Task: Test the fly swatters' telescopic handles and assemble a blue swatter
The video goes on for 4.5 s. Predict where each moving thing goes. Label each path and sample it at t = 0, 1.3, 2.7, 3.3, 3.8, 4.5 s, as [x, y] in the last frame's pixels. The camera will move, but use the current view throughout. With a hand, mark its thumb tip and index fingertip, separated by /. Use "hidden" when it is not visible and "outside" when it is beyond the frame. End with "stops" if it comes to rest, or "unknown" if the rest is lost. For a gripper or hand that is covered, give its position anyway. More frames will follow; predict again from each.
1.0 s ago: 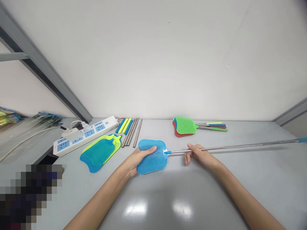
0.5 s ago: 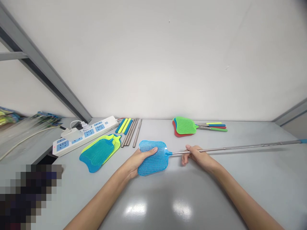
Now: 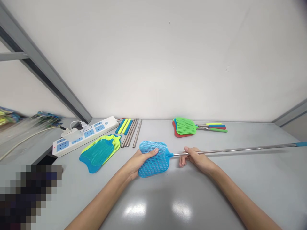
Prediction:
right hand: [185, 147]/[183, 166] [184, 148]/[180, 166] [182, 148]/[180, 167] [186, 144]/[190, 158] [184, 148]/[190, 169] [184, 147]/[189, 168]

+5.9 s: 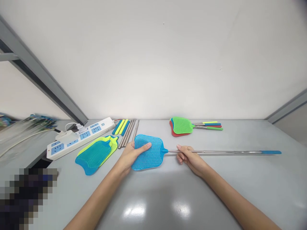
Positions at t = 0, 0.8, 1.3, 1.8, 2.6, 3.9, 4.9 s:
blue fly swatter with telescopic metal handle: [198, 151] [190, 145] stops
left hand: [151, 145]/[152, 144] [138, 141]/[132, 130] [155, 154]/[154, 156] [155, 154]/[152, 156] [155, 154]/[153, 158] stops
right hand: [179, 146]/[186, 159] [185, 140]/[191, 151] [184, 140]/[188, 152] stops

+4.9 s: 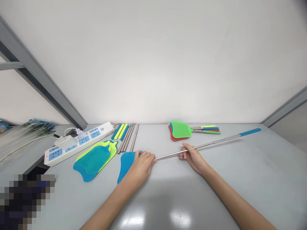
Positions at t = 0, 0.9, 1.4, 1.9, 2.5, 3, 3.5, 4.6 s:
blue fly swatter with telescopic metal handle: [187, 150] [183, 155] [182, 159] [173, 162] [173, 164] [176, 165] [175, 166] [181, 167]
left hand: [155, 159]/[154, 165] [158, 163]/[154, 168] [157, 162]/[154, 167] [157, 166]/[154, 172] [158, 168]/[155, 174] [160, 169]/[156, 176] [160, 169]/[156, 175] [162, 170]/[159, 177]
right hand: [184, 143]/[187, 158] [181, 147]/[183, 164] [179, 151]/[181, 172] [180, 152]/[181, 177] [178, 153]/[181, 177] [177, 155]/[181, 179] [177, 155]/[180, 179] [175, 157]/[178, 184]

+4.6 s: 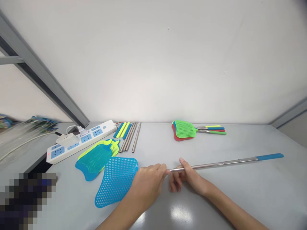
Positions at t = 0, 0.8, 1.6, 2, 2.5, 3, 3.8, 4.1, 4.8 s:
blue fly swatter with telescopic metal handle: [186, 168] [189, 162] [191, 159] [192, 159] [192, 159] [188, 158] [190, 158] stops
left hand: [166, 171]/[162, 178] [167, 167]/[164, 167] [164, 164]/[161, 168] stops
right hand: [180, 158]/[183, 186] [181, 153]/[186, 169] [185, 151]/[187, 164] [185, 151]/[187, 164] [185, 151]/[186, 163] stops

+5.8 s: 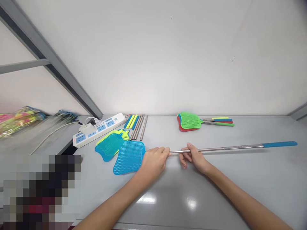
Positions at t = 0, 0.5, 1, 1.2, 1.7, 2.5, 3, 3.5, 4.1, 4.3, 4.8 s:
blue fly swatter with telescopic metal handle: [194, 151] [193, 152] [195, 151] [198, 150] [191, 149] [189, 147] [185, 149] [184, 149] [190, 149] [193, 148] [197, 152]
left hand: [170, 154]/[167, 157] [170, 155]/[168, 158] [171, 155]/[170, 157] [171, 154]/[170, 156] [172, 152]/[175, 147] [156, 141]/[161, 141] [149, 139]/[152, 151] [147, 143]/[151, 153] [151, 138]/[151, 150] stops
right hand: [186, 144]/[192, 161] [186, 144]/[189, 161] [185, 144]/[187, 162] [183, 144]/[184, 161] [182, 142]/[181, 154] [185, 141]/[183, 153] [183, 143]/[182, 156] [182, 143]/[180, 157] [184, 142]/[187, 158] [185, 141]/[190, 157] [184, 145]/[190, 158]

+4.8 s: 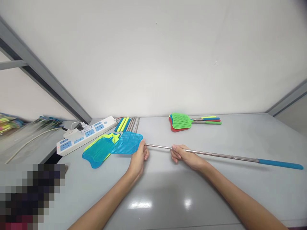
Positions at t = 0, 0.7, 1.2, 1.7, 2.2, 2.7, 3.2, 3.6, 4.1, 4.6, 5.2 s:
blue fly swatter with telescopic metal handle: [187, 151] [181, 143] [180, 142] [181, 141] [180, 143] [180, 142] [181, 143] [182, 143] [183, 142] [184, 140] [184, 143]
left hand: [144, 139]/[142, 151] [145, 141]/[142, 152] [143, 141]/[143, 153] [143, 141]/[145, 152] [141, 141]/[145, 151] [142, 142]/[145, 151] [142, 142]/[145, 151] [142, 140]/[146, 149] [145, 140]/[149, 151] [149, 142]/[150, 151] [149, 142]/[150, 153]
right hand: [174, 145]/[180, 157] [179, 139]/[187, 151] [185, 134]/[190, 147] [184, 135]/[189, 149] [183, 136]/[187, 149] [183, 136]/[188, 149] [183, 137]/[188, 149] [183, 136]/[186, 148] [184, 135]/[185, 147] [184, 134]/[189, 147] [181, 138]/[187, 151]

